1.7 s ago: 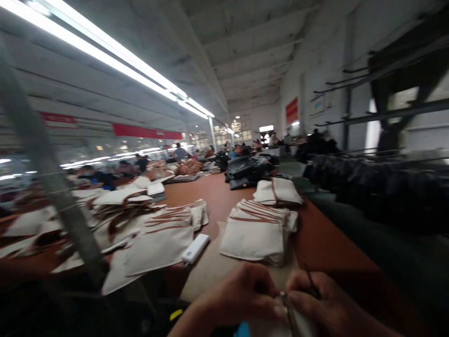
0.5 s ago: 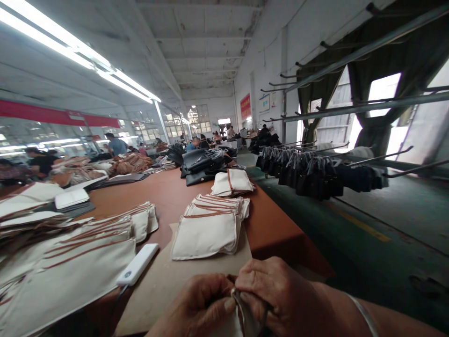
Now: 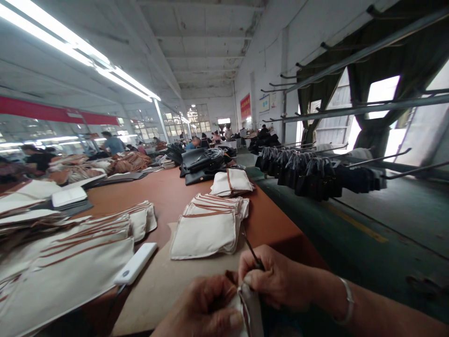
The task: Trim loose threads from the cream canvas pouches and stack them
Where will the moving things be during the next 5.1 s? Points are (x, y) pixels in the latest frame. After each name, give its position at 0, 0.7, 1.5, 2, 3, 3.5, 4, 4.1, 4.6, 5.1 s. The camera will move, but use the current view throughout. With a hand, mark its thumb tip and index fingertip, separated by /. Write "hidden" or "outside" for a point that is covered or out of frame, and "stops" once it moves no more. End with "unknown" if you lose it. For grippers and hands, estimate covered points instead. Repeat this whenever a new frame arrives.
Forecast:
black thread snips: (257, 260) (253, 263) (255, 273) (251, 268) (251, 300) (265, 245) (254, 262) (255, 262) (255, 320) (263, 264)
cream canvas pouch with brown trim: (246, 313) (245, 313) (235, 317) (241, 321) hidden hidden (257, 315) (257, 315) (250, 319) (256, 317)
left hand: (246, 312)/(234, 318) (225, 297)/(232, 299) (229, 286)/(225, 295) (239, 300)/(232, 311) unknown
right hand: (248, 285)/(243, 287) (242, 296)/(238, 295) (241, 301)/(242, 298) (241, 296)/(243, 295) (260, 314)/outside (263, 258)/(267, 275) (249, 297)/(247, 286) (250, 293)/(248, 286) (257, 299)/(254, 306) (252, 280)/(258, 294)

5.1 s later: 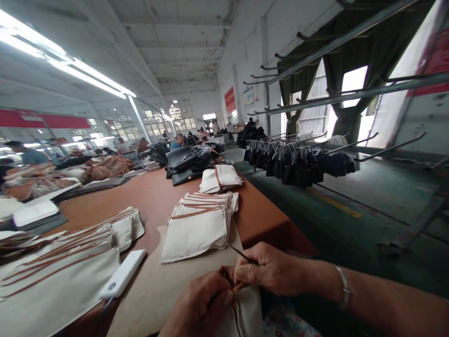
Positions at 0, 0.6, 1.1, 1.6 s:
black thread snips: (247, 258) (256, 265) (235, 275) hidden
cream canvas pouch with brown trim: (242, 312) (232, 314) (231, 285) (203, 174)
left hand: (234, 290)/(224, 314) (217, 280)/(211, 312) unknown
right hand: (236, 276)/(244, 288) (242, 295)/(250, 298) (227, 319)/(235, 295) (215, 166)/(218, 171)

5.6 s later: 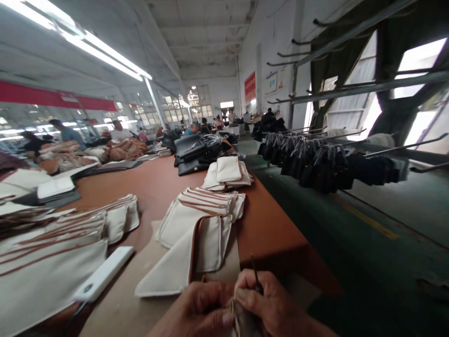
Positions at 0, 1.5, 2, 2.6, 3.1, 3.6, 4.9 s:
black thread snips: (257, 280) outside outside outside outside outside outside
cream canvas pouch with brown trim: (240, 322) outside hidden hidden hidden hidden hidden
right hand: (235, 291)/(242, 307) outside outside unknown

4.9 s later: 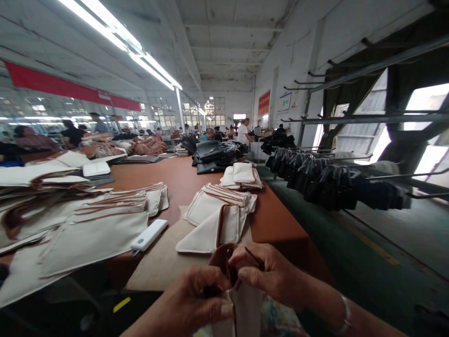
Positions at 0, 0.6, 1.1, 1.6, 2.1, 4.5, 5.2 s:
black thread snips: (257, 260) (251, 272) (249, 264) (250, 264) (258, 268) hidden hidden
cream canvas pouch with brown trim: (239, 307) (233, 318) (235, 308) (240, 310) (238, 314) hidden hidden
left hand: (235, 309)/(227, 310) (241, 308)/(225, 311) (236, 290)/(233, 300) (229, 285)/(226, 301) (228, 294)/(230, 299) unknown
right hand: (242, 280)/(235, 275) (235, 302)/(238, 298) (234, 287)/(238, 285) (239, 290)/(238, 287) (244, 292)/(243, 293) unknown

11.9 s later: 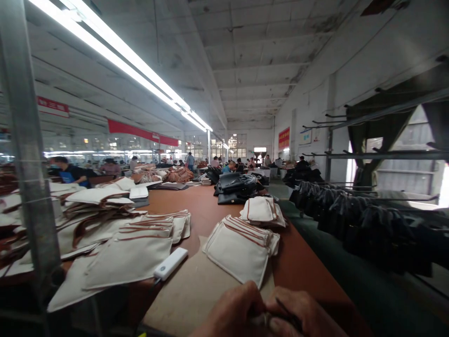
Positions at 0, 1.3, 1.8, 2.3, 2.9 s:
black thread snips: (289, 315) (266, 299) (271, 301) (278, 305) outside
cream canvas pouch with brown trim: (262, 327) outside outside outside outside
left hand: (260, 334)/(250, 318) (248, 321)/(248, 329) (248, 321)/(245, 336) outside outside
right hand: (266, 322)/(266, 329) (257, 320)/(259, 325) (259, 324)/(260, 331) (263, 328)/(262, 336) outside

